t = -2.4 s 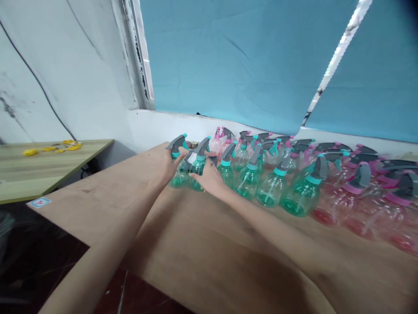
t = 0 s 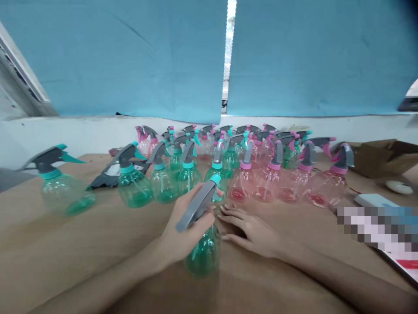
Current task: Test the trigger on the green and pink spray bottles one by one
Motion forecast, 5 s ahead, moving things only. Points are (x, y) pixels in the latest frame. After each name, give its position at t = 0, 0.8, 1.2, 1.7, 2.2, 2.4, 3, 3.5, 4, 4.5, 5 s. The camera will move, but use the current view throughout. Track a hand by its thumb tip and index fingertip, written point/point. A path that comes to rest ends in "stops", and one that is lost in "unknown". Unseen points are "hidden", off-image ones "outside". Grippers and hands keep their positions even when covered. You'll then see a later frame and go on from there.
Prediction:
green spray bottle with grey head: (201, 234) (202, 228) (203, 227) (208, 218) (208, 218) (208, 219) (205, 219) stops
left hand: (212, 211)/(221, 196) (209, 209)/(214, 197) (212, 210)/(218, 186) (216, 199)/(222, 180) (217, 199)/(223, 182) (216, 199)/(223, 185) (212, 201)/(215, 200) (214, 199)/(220, 186) stops

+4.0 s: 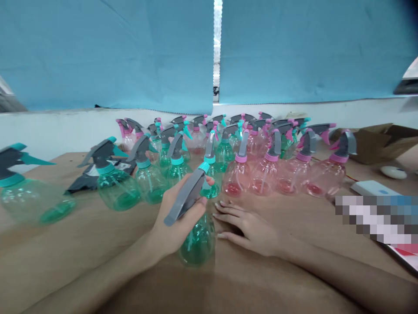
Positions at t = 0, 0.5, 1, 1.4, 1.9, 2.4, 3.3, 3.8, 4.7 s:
left hand: (205, 201)/(212, 185) (205, 201)/(212, 184) (205, 199)/(211, 184) (204, 204)/(208, 196) (203, 200)/(210, 184) (204, 198)/(210, 181) (204, 197)/(210, 181) (203, 200)/(204, 195) (202, 198)/(208, 179)

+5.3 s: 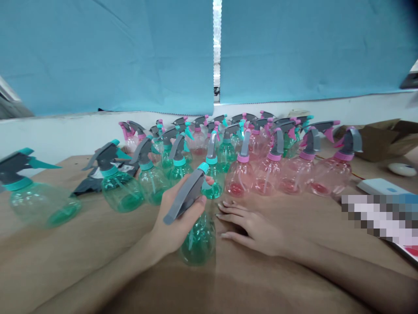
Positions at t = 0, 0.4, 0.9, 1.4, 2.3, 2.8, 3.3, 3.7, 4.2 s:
green spray bottle with grey head: (196, 223) (196, 224) (195, 224) (195, 225) (146, 248) (32, 289) (37, 237) (65, 210) (79, 199)
green spray bottle with grey head: (120, 181) (120, 181) (120, 181) (120, 181) (120, 181) (120, 181) (120, 181) (120, 181) (120, 191)
left hand: (206, 198)/(210, 180) (202, 201)/(211, 180) (202, 201)/(210, 186) (204, 201)/(209, 193) (160, 216)/(166, 193) (30, 279)/(32, 246) (32, 226)/(36, 217) (65, 198)/(64, 190) (78, 190)/(72, 185)

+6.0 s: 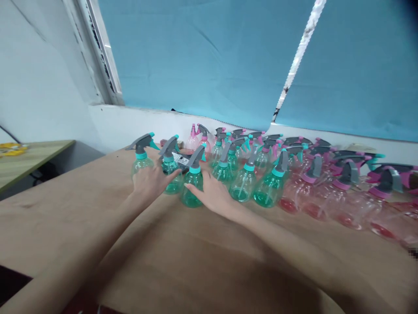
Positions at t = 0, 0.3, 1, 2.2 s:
green spray bottle with grey head: (193, 182) (194, 185) (253, 232) (280, 217)
right hand: (188, 184)/(200, 168) (188, 188)/(199, 175) (256, 251)/(257, 217) (295, 249)/(279, 216)

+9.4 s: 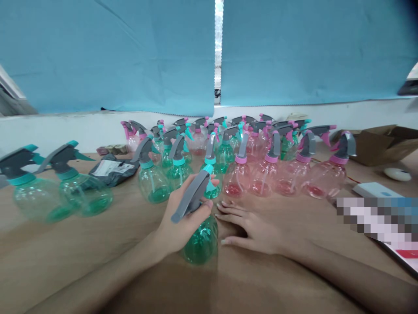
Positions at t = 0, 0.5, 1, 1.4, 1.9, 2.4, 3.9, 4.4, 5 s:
left hand: (210, 203)/(216, 181) (211, 200)/(217, 181) (212, 202)/(216, 181) (211, 201)/(216, 183) (207, 202)/(212, 198) (209, 200)/(215, 182) (209, 201)/(215, 182) (205, 200)/(210, 195) (208, 197)/(210, 181)

